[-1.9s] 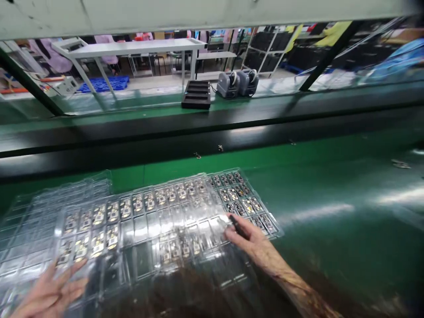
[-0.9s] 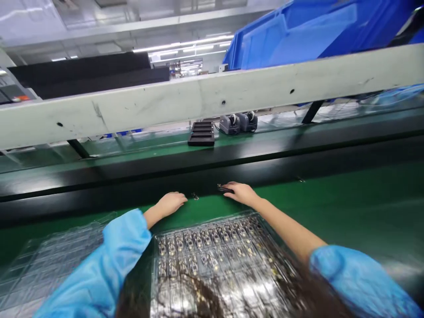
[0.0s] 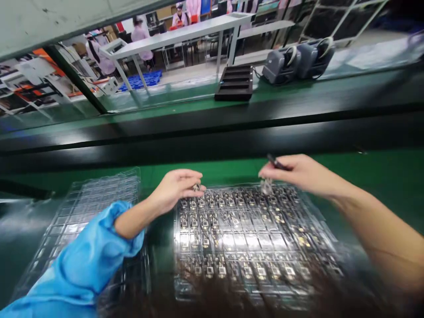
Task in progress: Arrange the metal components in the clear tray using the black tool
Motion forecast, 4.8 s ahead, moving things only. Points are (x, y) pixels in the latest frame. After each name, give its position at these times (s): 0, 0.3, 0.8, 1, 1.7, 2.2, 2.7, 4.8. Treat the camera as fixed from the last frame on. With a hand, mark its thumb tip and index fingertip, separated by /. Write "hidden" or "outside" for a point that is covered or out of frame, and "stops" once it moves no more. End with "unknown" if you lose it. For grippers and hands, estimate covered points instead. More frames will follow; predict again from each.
slim black tool: (278, 163) (248, 211) (241, 211) (229, 219) (240, 213) (249, 222) (255, 229) (325, 222)
small metal component: (197, 187) (207, 199) (221, 215) hidden hidden hidden hidden hidden
small metal component: (266, 185) (239, 222) hidden hidden hidden hidden hidden hidden
right hand: (262, 171)/(261, 175) (242, 216)/(248, 220) (241, 214)/(235, 210) (237, 223)/(229, 218) (235, 217)/(238, 220) (249, 225)/(248, 226) (251, 229)/(249, 232) (304, 217)/(302, 228)

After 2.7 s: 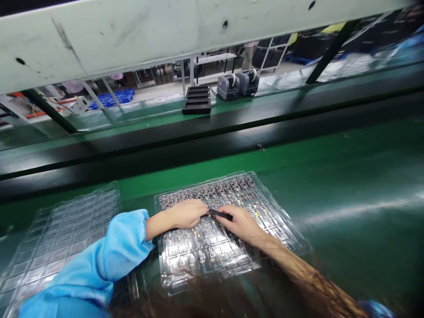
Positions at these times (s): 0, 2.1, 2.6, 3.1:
slim black tool: (221, 215) (262, 197) (206, 198) (208, 197)
left hand: (199, 217)/(204, 216) (202, 229)/(202, 217) (197, 225)/(203, 217) (197, 224)/(203, 219)
right hand: (218, 215)/(218, 219) (249, 196)/(252, 206) (206, 201)/(209, 202) (207, 202)/(209, 204)

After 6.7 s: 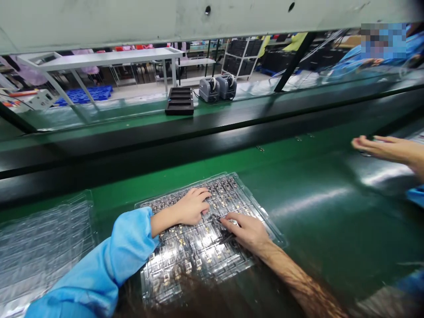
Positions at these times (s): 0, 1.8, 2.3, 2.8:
slim black tool: (229, 221) (249, 154) (270, 239) (239, 225)
small metal component: (260, 148) (251, 148) (256, 245) hidden
left hand: (201, 213)/(203, 213) (217, 192)/(222, 187) unknown
right hand: (232, 223)/(223, 220) (245, 150)/(242, 157) (247, 243)/(234, 229) (249, 235)/(239, 230)

